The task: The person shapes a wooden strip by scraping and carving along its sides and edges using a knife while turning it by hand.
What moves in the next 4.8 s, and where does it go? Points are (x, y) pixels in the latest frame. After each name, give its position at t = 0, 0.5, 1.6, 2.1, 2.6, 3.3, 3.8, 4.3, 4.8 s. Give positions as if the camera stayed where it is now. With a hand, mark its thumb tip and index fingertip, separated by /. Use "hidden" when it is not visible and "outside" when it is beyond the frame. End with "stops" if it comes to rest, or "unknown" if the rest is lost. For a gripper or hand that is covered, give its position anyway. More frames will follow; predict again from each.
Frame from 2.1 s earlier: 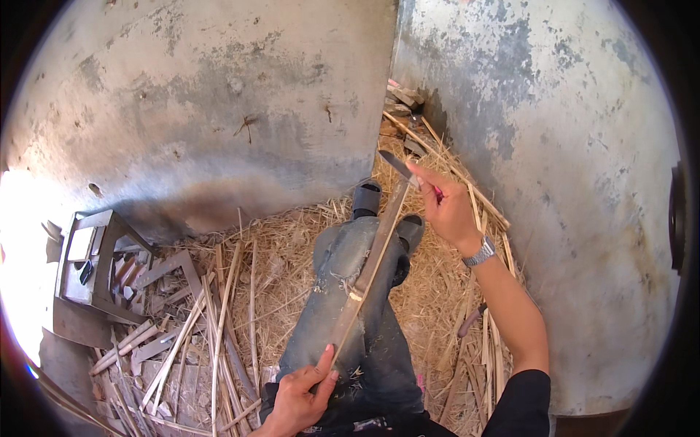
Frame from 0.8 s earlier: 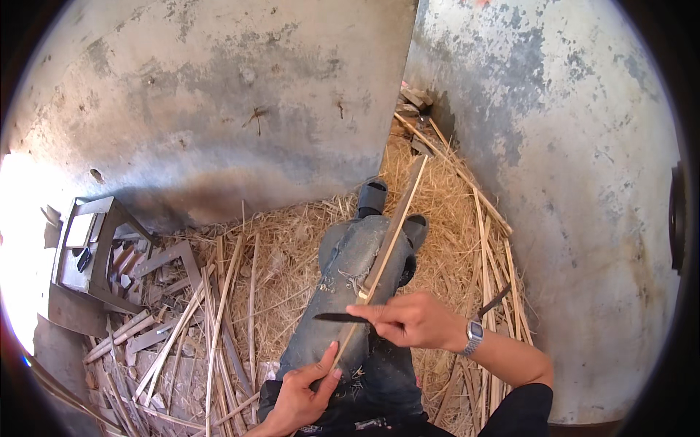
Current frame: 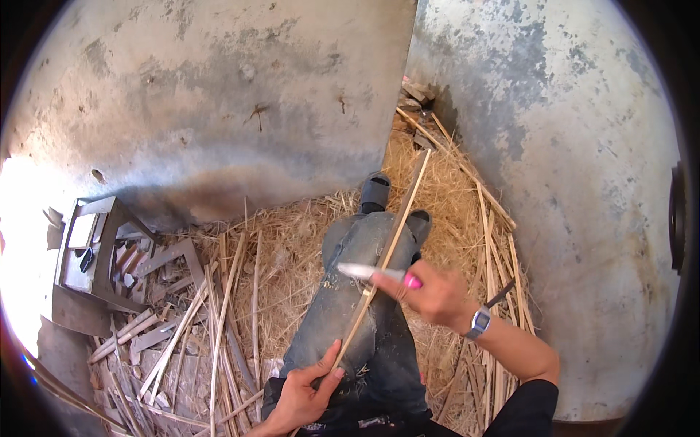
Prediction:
knife with pink handle: (394, 276) (421, 202) (467, 181) (400, 243) (407, 219) (433, 168) (405, 226) (402, 218) (455, 136)
left hand: (340, 371)/(335, 342) (339, 373)/(333, 343) (337, 373)/(337, 347) (332, 370)/(339, 347) (329, 369)/(339, 346) (326, 370)/(336, 366) (321, 368)/(335, 348) stops
right hand: (402, 295)/(368, 288) (434, 226)/(408, 205) (465, 198)/(460, 169) (427, 224)/(403, 203) (430, 208)/(407, 186) (440, 182)/(425, 154) (417, 227)/(393, 209) (422, 213)/(392, 196) (468, 151)/(450, 128)

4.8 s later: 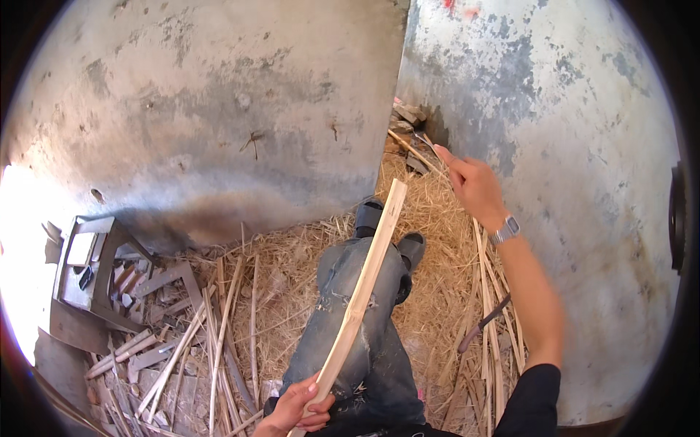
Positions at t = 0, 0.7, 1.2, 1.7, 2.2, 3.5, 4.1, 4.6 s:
knife with pink handle: (442, 158) (403, 207) (440, 169) (396, 234) (439, 180) (392, 289) (377, 311) (400, 262)
left hand: (316, 383)/(335, 366) (317, 389)/(331, 371) (323, 391)/(329, 371) (322, 388)/(333, 376) (333, 393)/(331, 373) (331, 385)/(329, 389) (333, 389)/(332, 393) (330, 389)/(327, 396)
right hand: (454, 173)/(436, 151) (415, 215)/(389, 205) (444, 187)/(423, 167) (412, 243)/(388, 222) (428, 188)/(438, 158) (378, 296)/(401, 301) (372, 309)/(406, 305) (387, 279)/(416, 287)

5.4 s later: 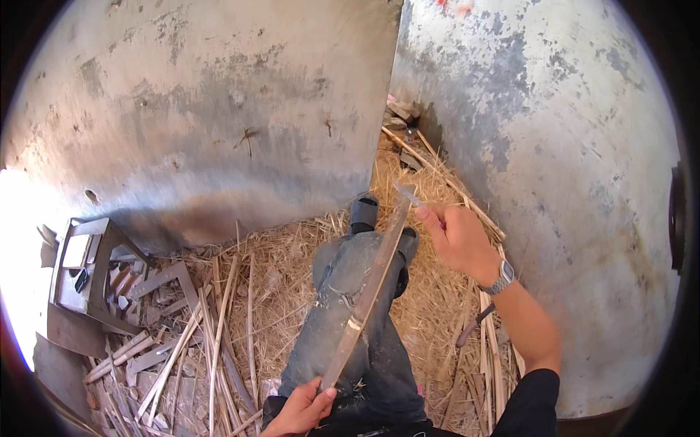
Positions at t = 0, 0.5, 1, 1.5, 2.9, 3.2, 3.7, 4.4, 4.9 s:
flat bamboo strip: (357, 320) (356, 318) (359, 321) (389, 361) (359, 303) (300, 285) (340, 301) (329, 301) (321, 307)
knife with pink handle: (423, 208) (427, 191) (366, 332) (450, 281) (439, 265) (437, 276) (375, 313) (357, 265) (352, 240)
left hand: (331, 384)/(334, 400) (333, 385)/(331, 392) (331, 379)/(332, 394) (344, 406)/(348, 424) (358, 310)/(364, 327) (304, 337)/(314, 351) (338, 325)/(337, 348) (329, 325)/(332, 348) (320, 337)/(326, 357)
right hand: (419, 207)/(442, 233) (423, 195)/(416, 174) (375, 329)/(352, 310) (424, 281)/(464, 237) (433, 279)/(434, 252) (441, 279)/(429, 265) (363, 319)/(402, 319) (347, 280)/(390, 277) (338, 275)/(381, 264)

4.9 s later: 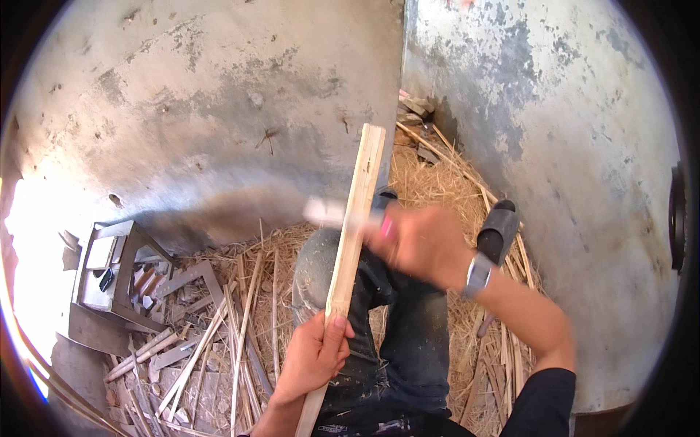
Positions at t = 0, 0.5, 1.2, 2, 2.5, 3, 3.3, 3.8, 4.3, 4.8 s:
flat bamboo strip: (341, 286) (331, 286) (345, 283) (335, 286) (337, 283) (336, 283) (334, 285) (331, 283) (333, 288) (327, 285)
knife with pink handle: (369, 221) (362, 185) (396, 132) (364, 266) (387, 201) (377, 230) (372, 232) (352, 232) (394, 145) (357, 197)
left hand: (341, 315)/(347, 335) (330, 314)/(339, 336) (335, 308)/(347, 335) (326, 299)/(344, 329) (322, 301)/(339, 330) (323, 305)/(340, 333) (322, 305)/(337, 333) (317, 304)/(330, 336) (314, 308)/(327, 342) (308, 310)/(314, 345)
right hand: (356, 253)/(397, 244) (355, 199)/(392, 200) (388, 145)/(421, 171) (362, 277)/(399, 268) (376, 230)/(411, 226) (373, 242)/(407, 234) (371, 243)/(404, 229) (356, 231)/(393, 220) (375, 182)/(414, 176) (353, 212)/(393, 198)

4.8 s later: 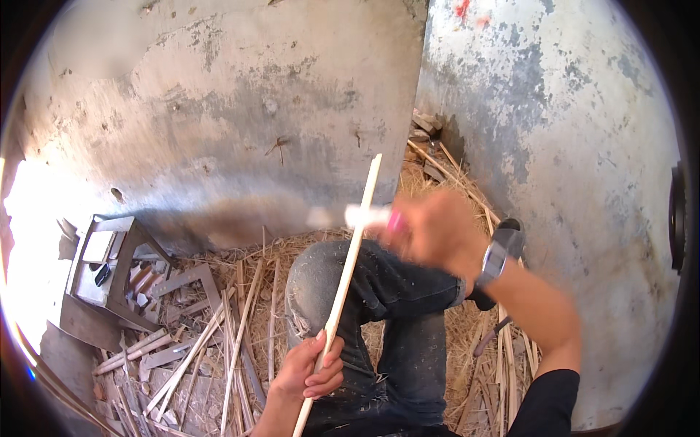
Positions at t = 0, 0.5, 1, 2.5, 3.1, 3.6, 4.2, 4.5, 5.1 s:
knife with pink handle: (376, 219) (352, 304) (341, 315) (389, 176) (385, 200) (361, 287) (361, 310) (361, 308) (382, 246)
left hand: (317, 328)/(322, 362) (314, 318)/(310, 349) (315, 325)/(312, 358) (314, 328)/(314, 364) (315, 324)/(316, 360) (318, 323)/(314, 355) (325, 325)/(317, 354) (326, 329)/(317, 356) (321, 326)/(329, 362)
right hand: (373, 235)/(411, 221) (347, 321)/(391, 303) (338, 315)/(384, 302) (390, 185)/(372, 164) (374, 217)/(350, 198) (364, 279)/(336, 251) (368, 308)/(340, 288) (363, 324)/(332, 303) (379, 271)/(359, 239)

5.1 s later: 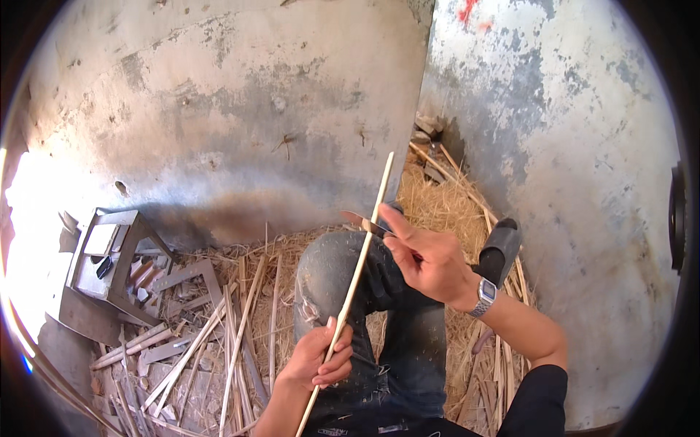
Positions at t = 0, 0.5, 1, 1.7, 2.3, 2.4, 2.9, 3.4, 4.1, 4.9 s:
flat bamboo strip: (347, 303) (341, 299) (345, 297) (353, 294) (346, 294) (346, 294) (346, 296) (354, 298) (353, 301) (368, 290)
knife with pink handle: (389, 235) (374, 275) (414, 175) (380, 293) (401, 212) (371, 271) (442, 127) (413, 205) (388, 244) (481, 194)
left hand: (327, 314)/(335, 349) (323, 312)/(328, 343) (323, 316)/(324, 347) (330, 315)/(341, 348) (325, 315)/(336, 349) (326, 315)/(336, 348) (328, 320)/(339, 352) (344, 328)/(352, 348) (345, 334)/(350, 349) (349, 335)/(362, 352)
right hand: (385, 259)/(369, 227) (387, 274)/(352, 261) (412, 208)/(382, 189) (390, 282)/(346, 268) (404, 232)/(364, 213) (392, 259)/(346, 249) (444, 151)/(421, 120) (418, 231)/(373, 215) (406, 239)/(364, 232) (467, 201)/(480, 162)

